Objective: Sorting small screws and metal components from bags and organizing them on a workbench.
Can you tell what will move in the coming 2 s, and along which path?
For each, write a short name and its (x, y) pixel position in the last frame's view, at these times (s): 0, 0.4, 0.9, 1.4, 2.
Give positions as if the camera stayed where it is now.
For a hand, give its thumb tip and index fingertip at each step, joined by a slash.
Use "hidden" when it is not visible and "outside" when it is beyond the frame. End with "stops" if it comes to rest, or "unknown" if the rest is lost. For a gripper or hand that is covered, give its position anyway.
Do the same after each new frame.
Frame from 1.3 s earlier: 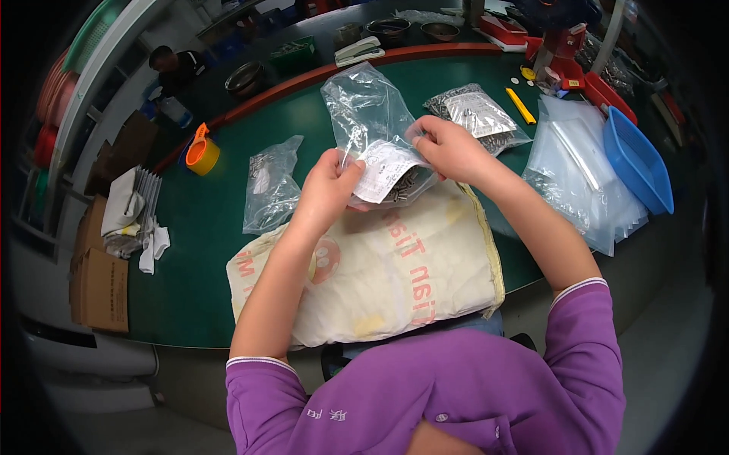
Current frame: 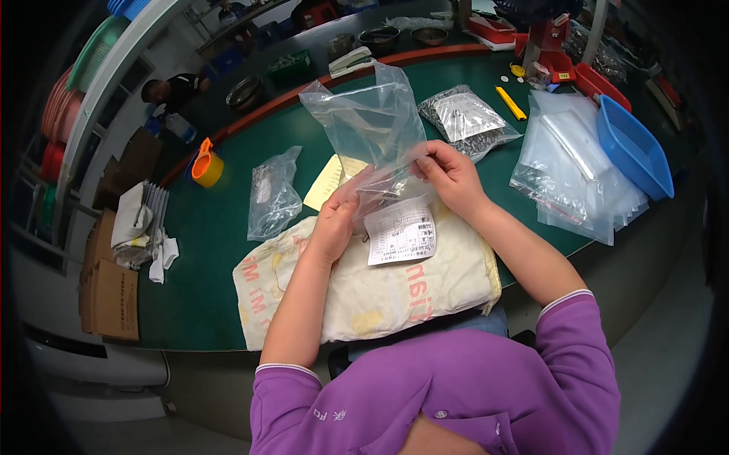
clear plastic bag: (374, 139) (365, 137) (358, 136) (319, 131) (319, 131)
white printed paper slip: (401, 233) (403, 241) (403, 241) (401, 248) (404, 174)
left hand: (357, 190)/(368, 167) (371, 206)/(368, 164) (361, 184)/(365, 160) (335, 169)/(323, 164) (364, 215)/(366, 191)
right hand: (422, 159)/(412, 157) (423, 159)/(413, 154) (418, 163)/(408, 154) (422, 249)/(398, 206) (438, 166)/(420, 152)

